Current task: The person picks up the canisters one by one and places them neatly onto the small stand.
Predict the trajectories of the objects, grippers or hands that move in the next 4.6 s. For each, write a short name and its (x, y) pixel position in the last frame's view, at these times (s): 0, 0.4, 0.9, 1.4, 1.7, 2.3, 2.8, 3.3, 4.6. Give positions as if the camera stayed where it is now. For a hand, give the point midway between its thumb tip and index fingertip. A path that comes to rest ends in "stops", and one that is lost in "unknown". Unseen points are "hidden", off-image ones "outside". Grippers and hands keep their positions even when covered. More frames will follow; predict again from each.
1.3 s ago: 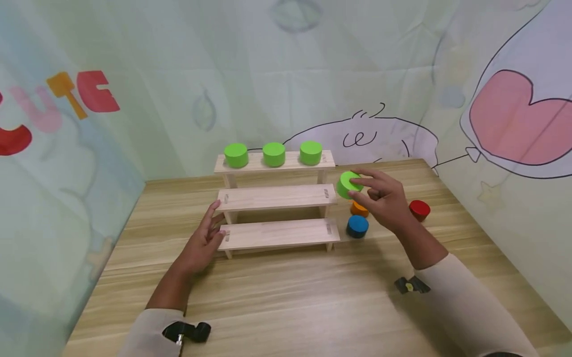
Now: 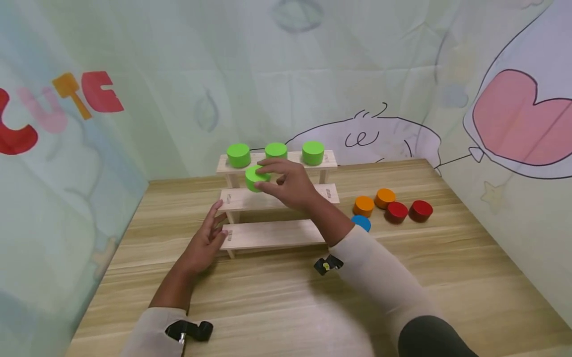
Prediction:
green round canister: (256, 178) (245, 186) (240, 193) stops
right hand: (246, 180) (234, 187) (229, 192) (229, 191) (232, 191) (260, 193) (288, 197) (315, 200) (375, 197)

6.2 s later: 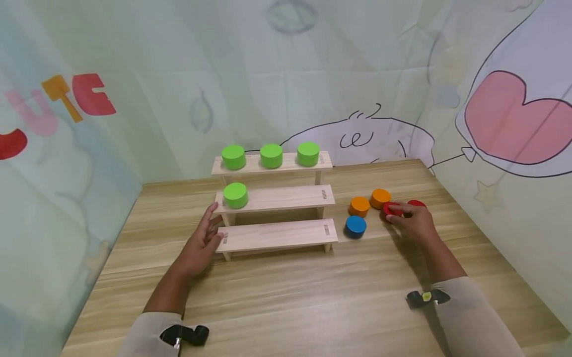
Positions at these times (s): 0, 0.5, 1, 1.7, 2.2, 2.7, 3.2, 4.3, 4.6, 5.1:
red round canister: (391, 211) (391, 209) (392, 199) (377, 189) (348, 183) (318, 177) (290, 183) (273, 193) stops
right hand: (376, 210) (375, 207) (381, 194) (367, 185) (338, 181) (307, 177) (279, 183) (260, 193) stops

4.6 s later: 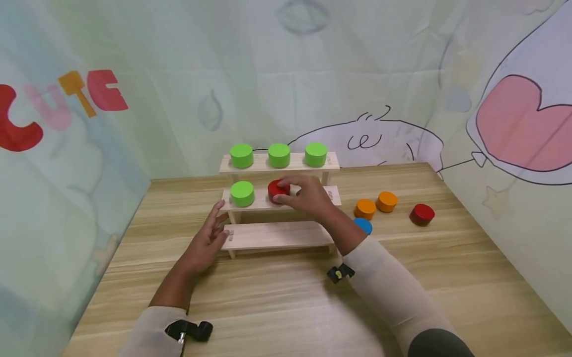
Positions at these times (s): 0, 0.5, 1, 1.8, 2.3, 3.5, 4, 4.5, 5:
right hand: (266, 192) (269, 190) (289, 191) (337, 199) (372, 198) (407, 203) (407, 208) (408, 210) (410, 205)

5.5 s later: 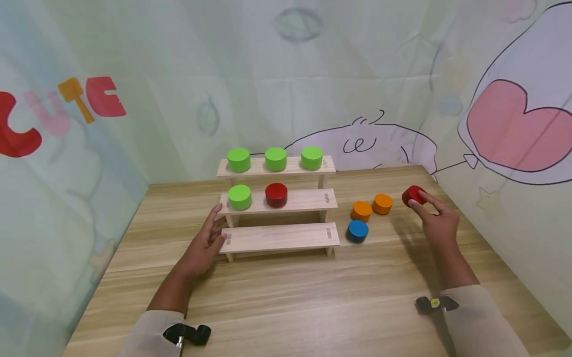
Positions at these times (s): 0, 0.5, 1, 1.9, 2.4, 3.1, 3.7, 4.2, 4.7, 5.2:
red round canister: (414, 196) (389, 182) (355, 176) (315, 191) stops
right hand: (403, 194) (378, 181) (345, 174) (303, 191) (303, 193) (308, 191) (335, 186) (352, 184) (367, 190) (370, 196)

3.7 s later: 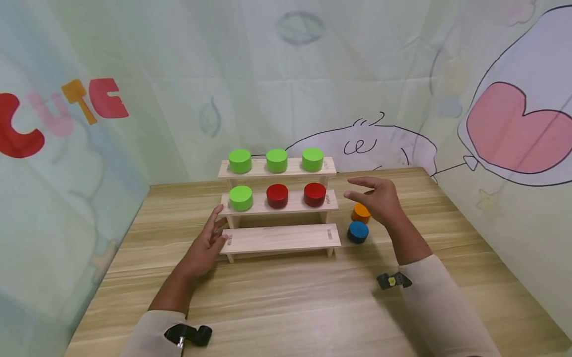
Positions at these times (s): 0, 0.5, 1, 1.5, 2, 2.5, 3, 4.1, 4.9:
orange round canister: (382, 205) (382, 205) (382, 205) (382, 205) (382, 204) (383, 205) (388, 196) (337, 173) (262, 201)
right hand: (336, 187) (353, 186) (367, 191) (371, 197) (370, 202) (371, 203) (375, 193) (327, 171) (254, 199)

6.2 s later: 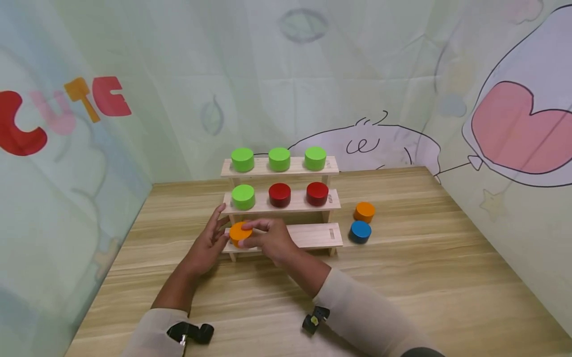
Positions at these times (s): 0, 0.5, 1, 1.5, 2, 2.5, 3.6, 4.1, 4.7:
right hand: (230, 234) (230, 237) (247, 239) (269, 239) (298, 247) (336, 229) (352, 210) stops

